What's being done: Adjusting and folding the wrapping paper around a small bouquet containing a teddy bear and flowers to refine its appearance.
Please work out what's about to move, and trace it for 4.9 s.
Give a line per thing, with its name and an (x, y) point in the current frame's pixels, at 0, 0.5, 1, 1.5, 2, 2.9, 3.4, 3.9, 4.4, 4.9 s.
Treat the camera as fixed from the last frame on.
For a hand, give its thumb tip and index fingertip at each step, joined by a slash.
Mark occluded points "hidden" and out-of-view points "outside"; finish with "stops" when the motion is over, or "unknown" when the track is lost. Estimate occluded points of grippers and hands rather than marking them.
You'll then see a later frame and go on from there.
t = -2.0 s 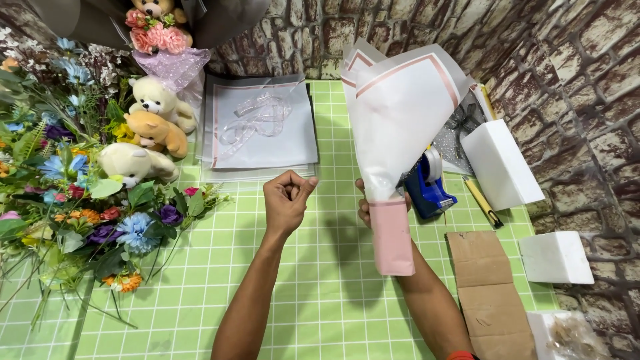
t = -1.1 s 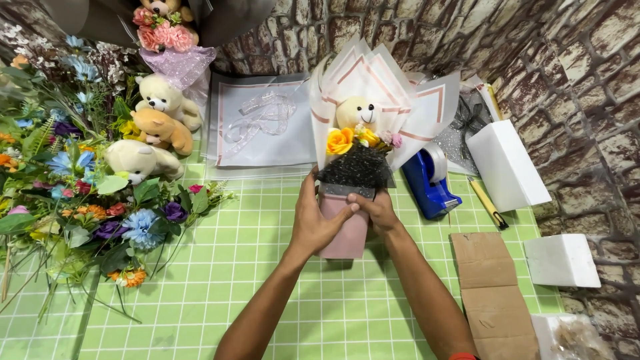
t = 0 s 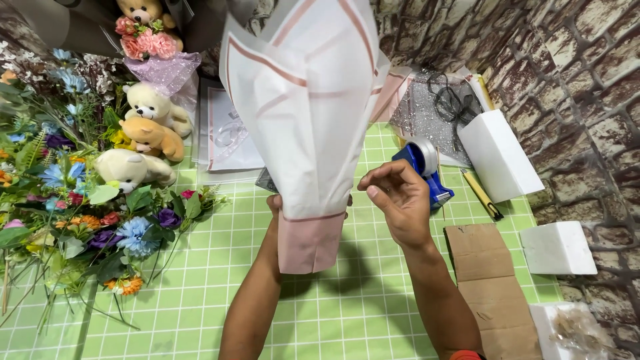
wrapped teddy bear and flower bouquet: (308, 150) (301, 154) (322, 153) (355, 144) (323, 177) (333, 179) stops
left hand: (313, 203)/(325, 170) (317, 213)/(321, 176) (322, 219)/(318, 177) (342, 192)/(294, 148) (243, 173)/(271, 138) (326, 203)/(288, 171) (291, 191)/(294, 195) (328, 225)/(313, 219) (315, 205)/(299, 186) (313, 205)/(305, 180)
right hand: (369, 187)/(377, 176) (372, 184)/(377, 178) (370, 179)/(376, 145) (352, 196)/(366, 158) (330, 228)/(326, 194) (362, 209)/(367, 178) (374, 190)/(379, 177) (333, 226)/(332, 215) (353, 186)/(359, 169) (356, 197)/(343, 194)

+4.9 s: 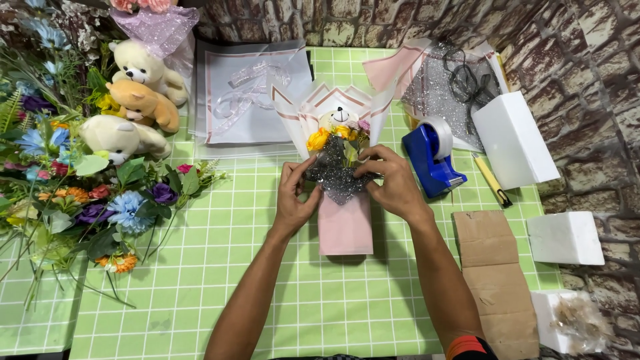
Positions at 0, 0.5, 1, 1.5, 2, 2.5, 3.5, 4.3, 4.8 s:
wrapped teddy bear and flower bouquet: (342, 160) (346, 160) (346, 159) (347, 157) (347, 157) (344, 160) (345, 143) (352, 142) (355, 136)
left hand: (320, 185)/(314, 158) (327, 172)/(325, 151) (328, 186)/(338, 168) (367, 219)/(349, 178) (366, 218)/(349, 187) (340, 186)/(313, 174) (337, 197)/(331, 184) (346, 191)/(338, 184) (346, 189)/(340, 181)
right hand: (368, 179)/(355, 176) (363, 179)/(354, 170) (373, 189)/(355, 177) (378, 197)/(365, 191) (375, 188)/(366, 184) (365, 173)/(385, 150) (364, 192)/(374, 150) (357, 175)/(372, 195) (375, 163)/(373, 178)

